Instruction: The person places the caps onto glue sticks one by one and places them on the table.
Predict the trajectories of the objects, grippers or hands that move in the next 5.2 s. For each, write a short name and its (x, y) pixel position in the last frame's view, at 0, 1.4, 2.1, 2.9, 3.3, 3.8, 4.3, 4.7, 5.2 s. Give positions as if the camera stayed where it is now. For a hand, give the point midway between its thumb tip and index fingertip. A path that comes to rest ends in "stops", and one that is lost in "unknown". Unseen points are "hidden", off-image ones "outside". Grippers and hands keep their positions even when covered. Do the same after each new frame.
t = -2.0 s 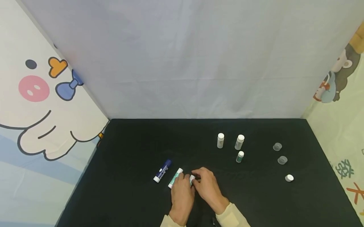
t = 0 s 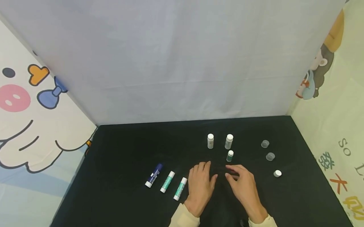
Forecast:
left hand: (209, 164) (220, 160) (223, 157) stops
right hand: (221, 167) (252, 165) (264, 165) (268, 165) (267, 166) (267, 167) stops

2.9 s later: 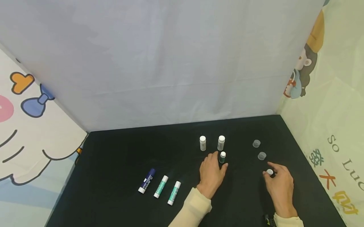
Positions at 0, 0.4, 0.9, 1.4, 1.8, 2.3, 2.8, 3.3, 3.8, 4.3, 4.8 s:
green and white glue stick: (222, 158) (222, 158) (222, 158) (223, 157) (222, 157) (221, 158) (218, 160) (218, 162) (216, 164) (216, 168) (214, 171)
white glue stick cap: (270, 172) (270, 172) (270, 172) (268, 172) (268, 173) (267, 174) (260, 172) (256, 171) (250, 170) (244, 170) (236, 170)
left hand: (218, 155) (217, 155) (217, 155) (217, 154) (218, 154) (217, 156) (214, 158) (214, 159) (213, 162) (212, 165) (210, 168)
right hand: (260, 165) (259, 166) (259, 166) (259, 167) (260, 168) (259, 169) (253, 167) (249, 167) (243, 166) (238, 165) (230, 165)

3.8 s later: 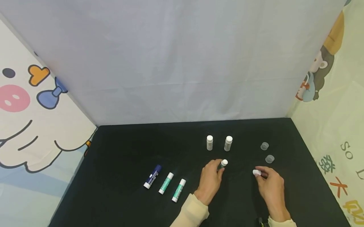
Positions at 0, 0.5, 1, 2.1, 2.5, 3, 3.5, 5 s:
green and white glue stick: (222, 165) (221, 168) (219, 171) (218, 175) (217, 176) (216, 177) (216, 178) (214, 179)
white glue stick cap: (257, 172) (251, 172) (242, 171) (232, 171) (228, 172) (225, 174) (223, 175) (219, 177)
left hand: (219, 162) (218, 165) (216, 168) (215, 172) (214, 173) (213, 174) (213, 175) (211, 177)
right hand: (250, 168) (245, 167) (236, 167) (226, 167) (222, 168) (219, 171) (217, 171) (212, 171)

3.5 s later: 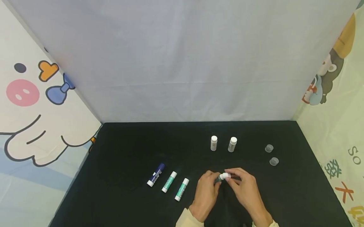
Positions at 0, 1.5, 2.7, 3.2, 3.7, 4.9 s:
green and white glue stick: (219, 178) (217, 179) (215, 178) (212, 177) (203, 172) (184, 164)
white glue stick cap: (226, 176) (222, 177) (221, 177) (218, 174) (210, 168) (192, 159)
left hand: (216, 175) (214, 177) (214, 176) (210, 174) (202, 168) (183, 162)
right hand: (220, 172) (216, 172) (215, 171) (212, 168) (205, 163) (188, 155)

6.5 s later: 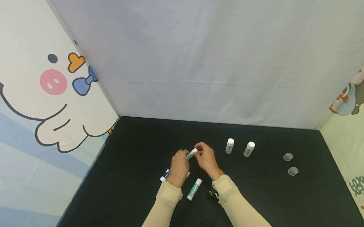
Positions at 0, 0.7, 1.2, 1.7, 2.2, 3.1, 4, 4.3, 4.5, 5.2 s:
left hand: (185, 154) (183, 153) (185, 154) (188, 152) (194, 152) (207, 153) (216, 154) (218, 155) (220, 155) (224, 155)
right hand: (192, 148) (189, 147) (190, 148) (194, 149) (200, 152) (220, 160) (240, 162) (244, 163) (248, 163) (263, 166)

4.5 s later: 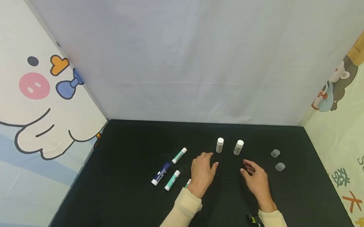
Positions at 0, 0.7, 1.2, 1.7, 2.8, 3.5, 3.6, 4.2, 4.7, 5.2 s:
clear plastic cap: (280, 166) (280, 166) (280, 166) (283, 164) (286, 158) (284, 160) (285, 160) (286, 163) (283, 163) (281, 165)
left hand: (211, 155) (215, 154) (217, 151) (216, 148) (216, 143) (216, 144) stops
right hand: (238, 162) (252, 163) (261, 165) (274, 166) (283, 157) (278, 157) (277, 157) (279, 159) (277, 159) (274, 160)

